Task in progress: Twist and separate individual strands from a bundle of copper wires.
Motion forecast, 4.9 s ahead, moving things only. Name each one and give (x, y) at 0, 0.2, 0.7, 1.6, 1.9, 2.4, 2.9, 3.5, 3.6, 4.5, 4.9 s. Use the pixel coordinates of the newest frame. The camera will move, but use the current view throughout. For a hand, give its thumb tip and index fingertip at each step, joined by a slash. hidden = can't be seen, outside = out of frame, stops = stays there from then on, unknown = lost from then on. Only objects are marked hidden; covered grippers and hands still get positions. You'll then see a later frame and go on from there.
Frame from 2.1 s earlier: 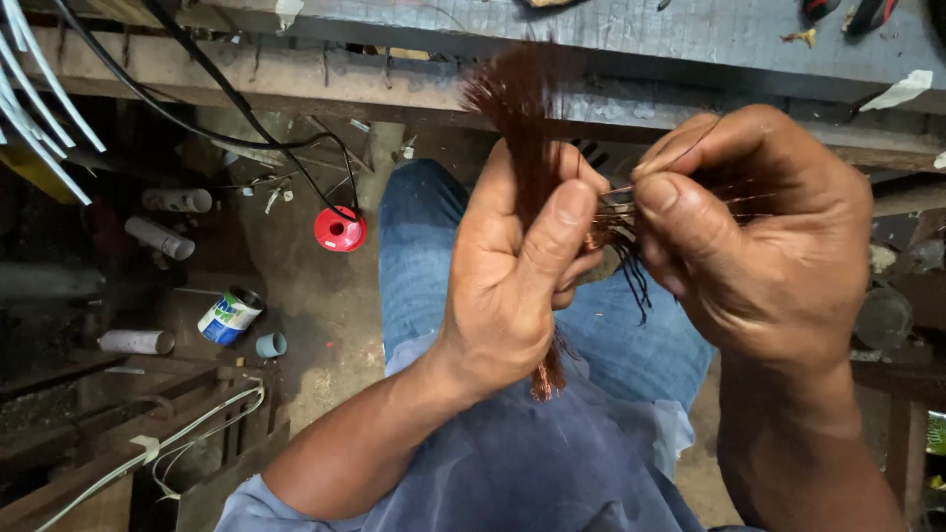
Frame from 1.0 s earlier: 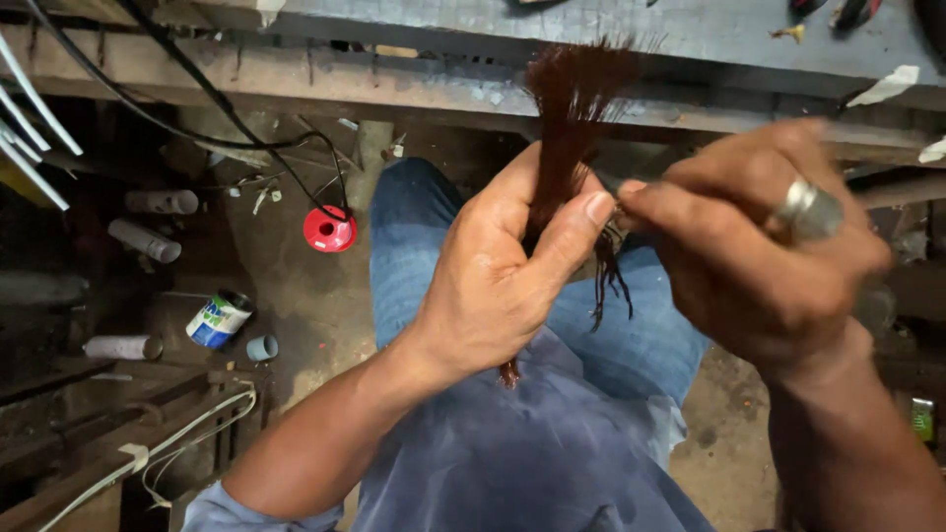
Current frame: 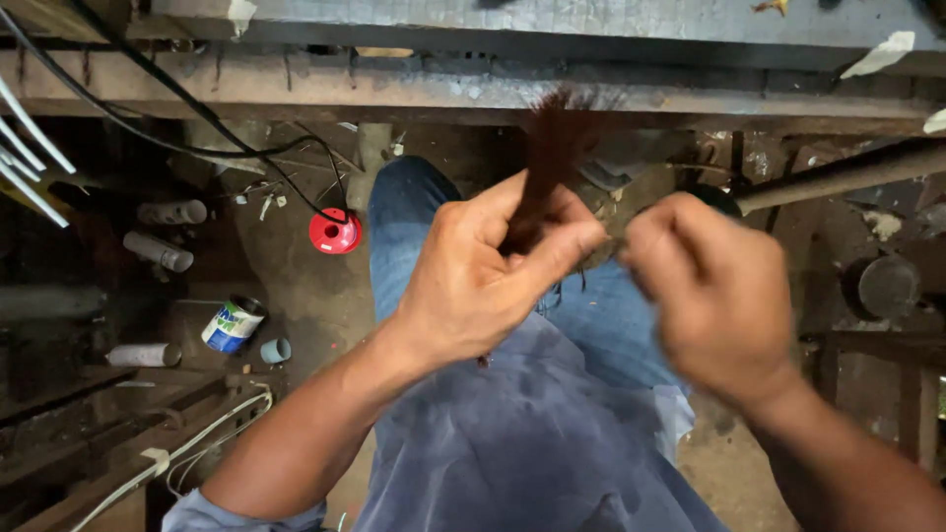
copper wire bundle with winding: (528, 229) (524, 234) (525, 239) (534, 246) (521, 235) (522, 245) (544, 258) (569, 239) (578, 232) (568, 220) (597, 233)
left hand: (586, 240)/(587, 238) (584, 242)/(579, 245) (589, 243)/(584, 249) (605, 255)/(602, 253) (589, 233)/(586, 239) (592, 247)/(590, 252) (610, 264)/(606, 268) (611, 218)/(612, 214) (615, 200)/(623, 212) (593, 223)/(612, 210) (626, 249)/(617, 227)
right hand: (640, 240)/(632, 261) (618, 254)/(621, 229) (618, 241)/(625, 241) (662, 211)/(659, 280) (641, 231)/(660, 233) (635, 249)/(652, 246) (656, 259)/(666, 250) (730, 197)/(719, 239) (756, 163)/(737, 223) (681, 248)/(828, 108) (639, 216)/(650, 208)

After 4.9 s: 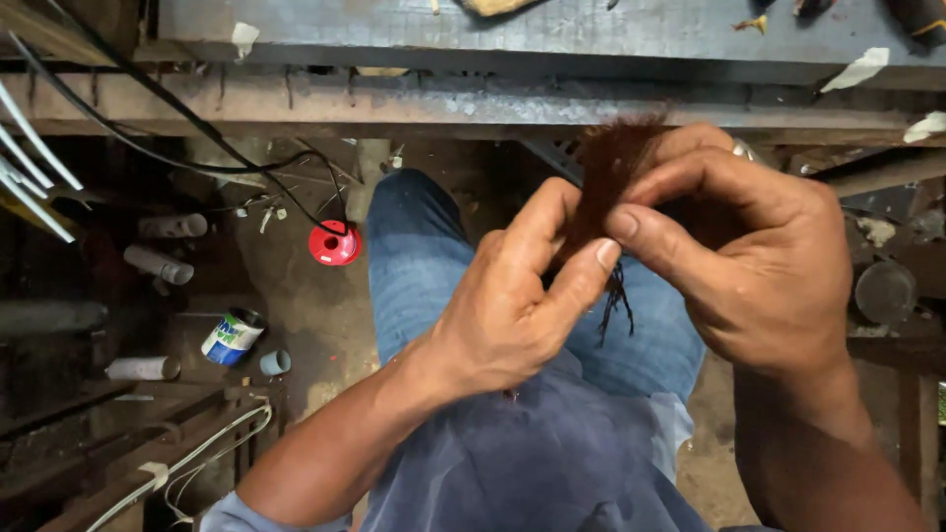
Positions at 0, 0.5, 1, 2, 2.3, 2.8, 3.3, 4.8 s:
copper wire bundle with winding: (579, 244) (569, 233) (549, 239) (545, 238) (544, 238) (549, 232) (544, 232) (539, 223)
left hand: (607, 258)/(599, 237) (595, 235)/(576, 231) (577, 236)/(578, 209) (568, 234)/(586, 219) (566, 233)/(585, 217) (571, 227)/(578, 210) (570, 225)/(580, 212) (563, 219)/(569, 199)
right hand: (619, 227)/(630, 219) (612, 204)/(632, 192) (620, 201)/(641, 189) (633, 205)/(636, 175) (628, 201)/(630, 177) (637, 190)/(633, 165) (631, 206)/(640, 166) (625, 207)/(639, 157)

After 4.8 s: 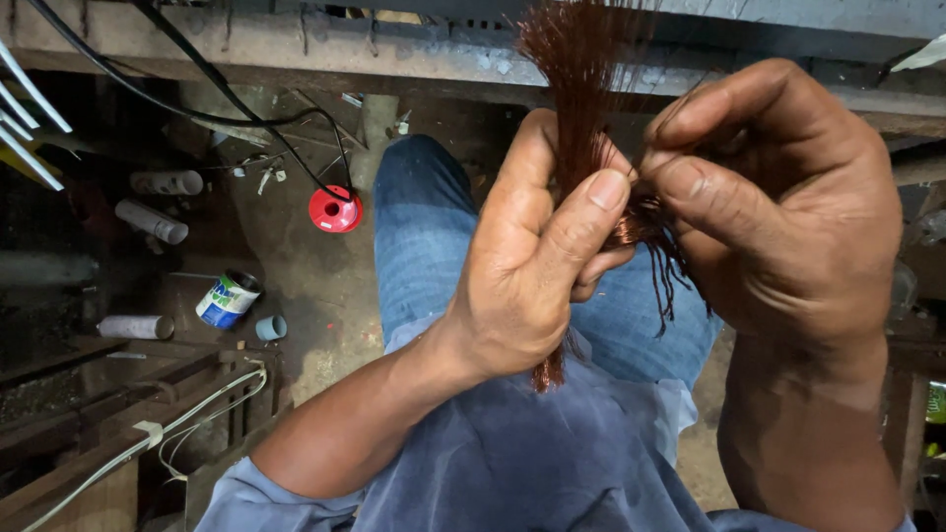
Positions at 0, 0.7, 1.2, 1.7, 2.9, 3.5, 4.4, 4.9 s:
copper wire bundle with winding: (576, 192) (574, 191) (571, 186) (574, 184) (572, 171) (585, 183) (564, 177) (565, 176)
right hand: (674, 179)/(697, 123) (670, 186)/(695, 135) (662, 179)/(678, 133) (662, 174)/(680, 144) (674, 152)/(711, 125) (654, 146)/(681, 125) (671, 144)/(696, 121) (667, 157)/(683, 101)

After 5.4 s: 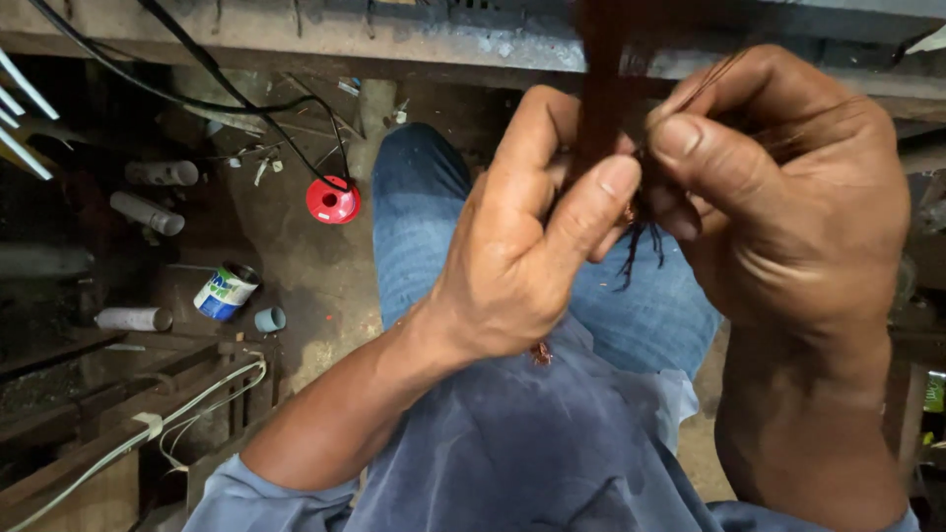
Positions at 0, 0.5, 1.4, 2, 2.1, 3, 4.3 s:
copper wire bundle with winding: (588, 166) (583, 168) (582, 171) (575, 172) (575, 172) (558, 169) (563, 168)
left hand: (620, 178)/(618, 151) (611, 167)/(614, 154) (617, 176)/(614, 162) (603, 174)/(610, 152) (602, 174)/(610, 146) (587, 163)/(599, 138) (602, 158)/(607, 141)
right hand: (676, 125)/(685, 116) (677, 138)/(695, 122) (679, 139)/(689, 111) (696, 133)/(688, 120) (697, 132)/(699, 118) (700, 120)/(677, 103) (671, 158)/(672, 112)

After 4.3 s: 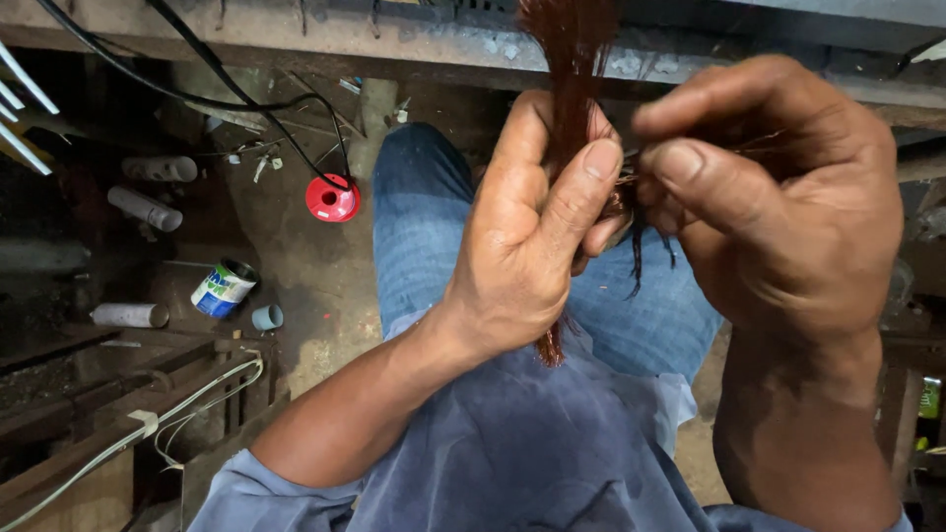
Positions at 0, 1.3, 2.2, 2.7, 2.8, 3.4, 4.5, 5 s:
copper wire bundle with winding: (568, 168) (587, 168) (588, 187) (584, 199) (583, 198) (578, 220) (569, 221) (568, 215)
left hand: (607, 160)/(611, 142) (639, 172)/(646, 163) (646, 202)/(646, 200) (646, 217)/(644, 215) (647, 211)/(645, 218) (642, 238)/(653, 219) (635, 236)/(635, 236) (631, 235)/(631, 235)
right hand: (675, 160)/(676, 114) (705, 126)/(774, 93) (645, 226)/(725, 146) (657, 208)/(679, 202) (659, 202)/(675, 202) (690, 207)/(678, 263) (674, 223)/(694, 273) (638, 265)/(684, 220)

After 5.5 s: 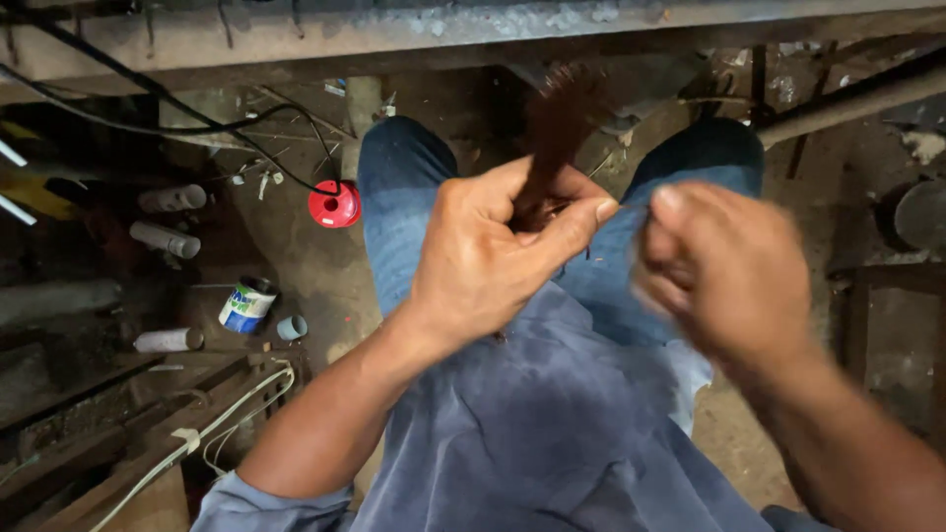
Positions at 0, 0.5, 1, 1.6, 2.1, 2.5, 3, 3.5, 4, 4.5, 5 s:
copper wire bundle with winding: (534, 201) (522, 198) (516, 196) (509, 188) (536, 187) (565, 177) (580, 179) (549, 177) stops
left hand: (598, 214)/(591, 218) (586, 213)/(583, 219) (583, 207)/(578, 215) (574, 201)/(572, 205) (568, 194)/(594, 160) (585, 196)/(630, 166) (603, 196)/(587, 173) (580, 182)/(579, 160) (582, 181)/(584, 152) (584, 171)/(592, 147) (593, 169)/(610, 147)
right hand: (656, 207)/(671, 244) (667, 188)/(671, 254) (689, 173)/(677, 264) (663, 202)/(662, 225) (674, 165)/(668, 197) (674, 149)/(671, 106) (620, 167)/(645, 155) (665, 124)/(693, 8) (637, 156)/(652, 130) (637, 157)/(644, 137) (658, 153)/(673, 123)

